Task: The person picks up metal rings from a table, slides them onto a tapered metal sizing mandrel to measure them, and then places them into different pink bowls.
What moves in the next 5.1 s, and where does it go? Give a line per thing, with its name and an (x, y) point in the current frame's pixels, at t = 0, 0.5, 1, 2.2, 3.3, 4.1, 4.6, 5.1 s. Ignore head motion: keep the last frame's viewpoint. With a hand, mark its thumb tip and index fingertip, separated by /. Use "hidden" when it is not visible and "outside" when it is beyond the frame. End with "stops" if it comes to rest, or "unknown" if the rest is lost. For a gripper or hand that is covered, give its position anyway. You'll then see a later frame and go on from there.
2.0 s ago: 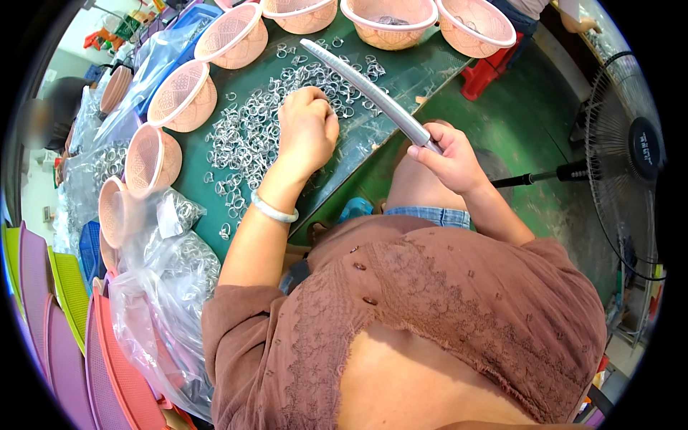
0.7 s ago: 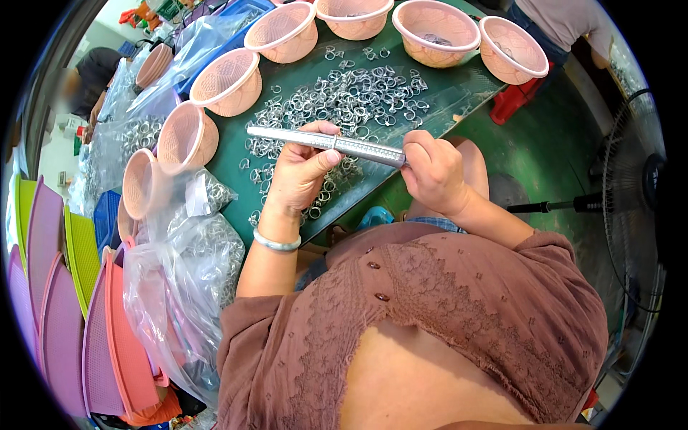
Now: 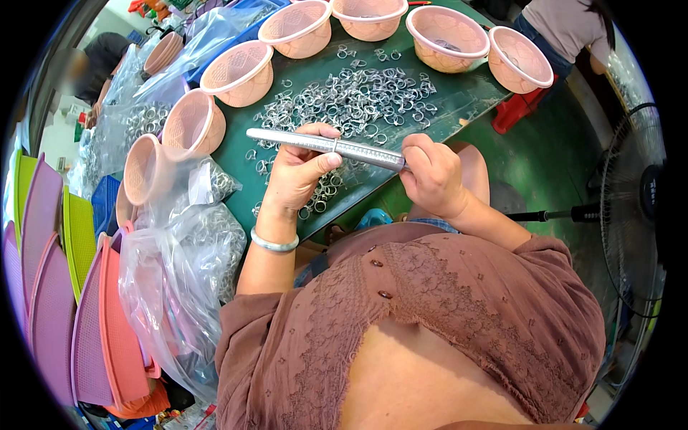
tapered metal ring sizing mandrel: (333, 146) (323, 157) (312, 158) (372, 112) (360, 135) (329, 149) (424, 110) (516, 116)
small silver ring: (335, 146) (322, 157) (312, 157) (306, 106) (288, 104) (353, 152) (361, 37) hidden
left hand: (337, 160)/(331, 133) (327, 172)/(321, 145) (309, 167)/(303, 144) (305, 110)/(307, 107) (282, 108)/(290, 99) (353, 163)/(355, 139) (356, 24)/(363, 30) (487, 2)/(475, 13)
right hand: (405, 165)/(410, 161) (397, 169)/(401, 167) (389, 170)/(393, 166) (413, 155)/(424, 150) (409, 166)/(420, 161) (403, 164)/(407, 160) (460, 161)/(473, 161) (510, 168)/(514, 171)

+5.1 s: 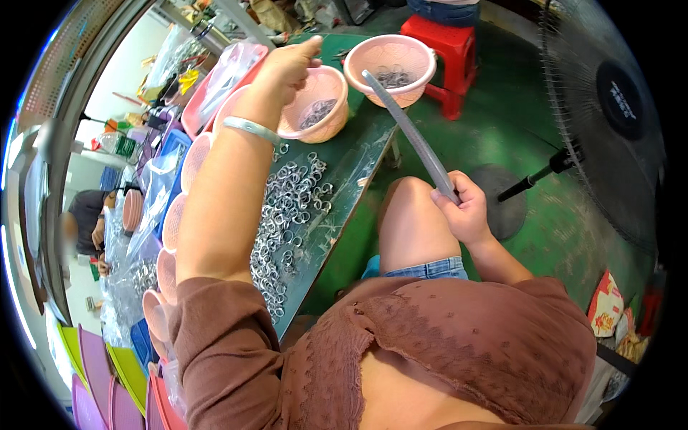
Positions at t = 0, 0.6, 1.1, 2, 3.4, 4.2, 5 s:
tapered metal ring sizing mandrel: (414, 134) (349, 173) (311, 205) (290, 236) (271, 273) (227, 246) (254, 234)
small silver ring: hidden hidden hidden (256, 240) (241, 286) hidden hidden
left hand: (319, 37)/(320, 55) (255, 179)/(256, 173) (276, 217)/(270, 206) (254, 249)/(253, 230) (239, 292)/(234, 277) (251, 289)/(247, 278) (229, 274)/(228, 275)
right hand: (434, 193)/(440, 193) (389, 218)/(395, 215) (357, 239)/(362, 232) (348, 245)/(349, 239) (326, 269)/(322, 265) (255, 280)/(248, 269) (300, 251)/(303, 244)

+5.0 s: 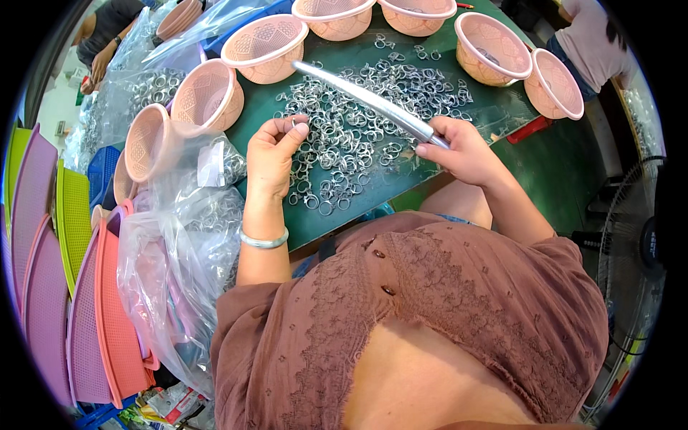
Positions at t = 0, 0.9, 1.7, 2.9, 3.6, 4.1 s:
tapered metal ring sizing mandrel: (375, 102) (329, 148) (328, 155) (379, 139) (344, 151) (350, 151)
small silver ring: (298, 125) (349, 150) (340, 157) (296, 109) (356, 151) (363, 152)
left hand: (302, 127)/(299, 127) (349, 161)/(350, 131) (336, 165)/(333, 136) (290, 107)/(295, 106) (357, 163)/(356, 135) (366, 164)/(364, 137)
right hand: (419, 153)/(424, 148) (396, 170)/(406, 159) (403, 175)/(410, 167) (431, 173)/(441, 164) (418, 172)/(425, 166) (423, 172)/(431, 168)

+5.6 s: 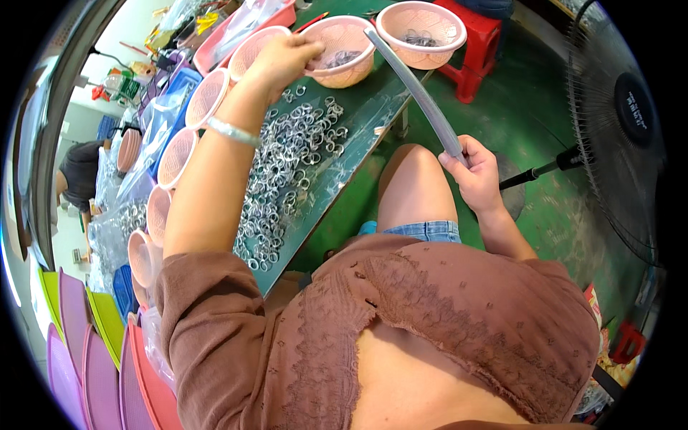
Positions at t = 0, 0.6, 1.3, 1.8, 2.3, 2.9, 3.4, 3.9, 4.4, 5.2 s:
tapered metal ring sizing mandrel: (421, 96) (347, 127) (355, 124) (349, 127) (345, 131) (341, 135) (343, 135) (338, 137) (339, 130) (334, 136)
small silver ring: hidden hidden hidden hidden hidden (264, 135) (251, 147) (226, 149) hidden hidden
left hand: (323, 46)/(325, 52) (315, 146)/(307, 146) (297, 138)/(291, 135) (245, 138)/(255, 140) (288, 145)/(286, 140) (254, 129)/(260, 134) (239, 130)/(251, 129) (210, 137)/(228, 133) (128, 241)/(131, 234) (148, 272)/(148, 265)
right hand: (442, 157)/(447, 155) (386, 175)/(392, 169) (393, 171)/(397, 165) (387, 172)/(394, 168) (383, 174)/(391, 170) (381, 177)/(389, 172) (383, 178)/(391, 173) (380, 177)/(388, 173) (379, 171)/(381, 168) (376, 174)/(378, 170)

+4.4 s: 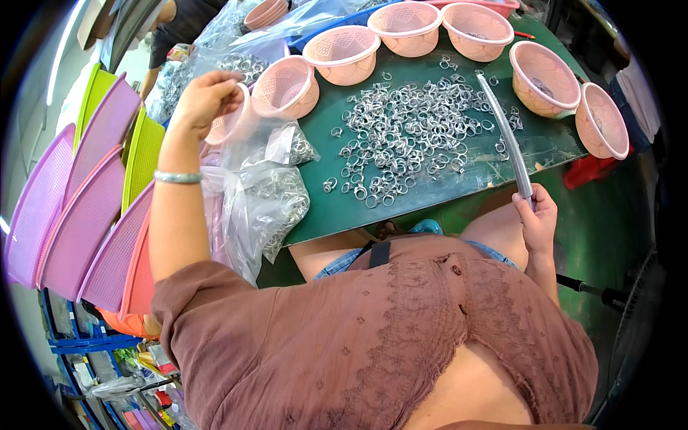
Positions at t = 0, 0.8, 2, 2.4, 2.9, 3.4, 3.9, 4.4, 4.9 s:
tapered metal ring sizing mandrel: (510, 140) (506, 141) (444, 174) (477, 152) (469, 153) (447, 152) (412, 148) (467, 128) (551, 141)
small silver ring: hidden hidden hidden hidden (372, 121) (387, 112) (429, 155) (475, 135) (555, 148)
left hand: (239, 82)/(246, 78) (231, 127)/(234, 120) (250, 106)/(249, 92) (379, 134)/(378, 130) (381, 124)/(381, 122) (384, 114)/(385, 95) (428, 166)/(418, 114) (474, 138)/(455, 93) (551, 143)/(544, 111)
right hand: (516, 196)/(519, 195) (515, 197)/(517, 195) (484, 207)/(492, 203) (509, 189)/(519, 187) (501, 193)/(511, 189) (485, 195)/(496, 192) (473, 185)/(480, 181) (493, 189)/(506, 185) (552, 203)/(559, 205)

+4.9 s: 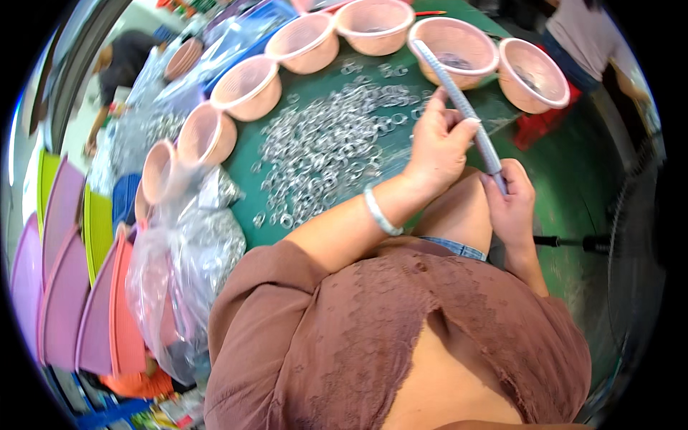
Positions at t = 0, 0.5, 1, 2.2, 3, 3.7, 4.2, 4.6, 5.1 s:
tapered metal ring sizing mandrel: (467, 113) (411, 127) (373, 150) (341, 164) (359, 158) (368, 150) (445, 131) (460, 141) (453, 144)
small silver ring: (471, 119) (350, 121) (263, 134) (343, 165) (363, 158) (367, 148) hidden hidden hidden
left hand: (464, 116)/(450, 85) (250, 135)/(251, 128) (256, 132)/(260, 136) (345, 182)/(346, 149) (362, 169)/(364, 139) (360, 150)/(363, 129) (339, 4)/(337, 13) outside/(474, 4) (365, 49)/(365, 50)
right hand: (485, 177)/(493, 176) (445, 182)/(454, 181) (418, 193)/(426, 186) (413, 188)/(418, 183) (427, 191)/(434, 182) (433, 188)/(443, 182) (470, 189)/(477, 185) (479, 196)/(485, 193) (474, 198)/(479, 197)

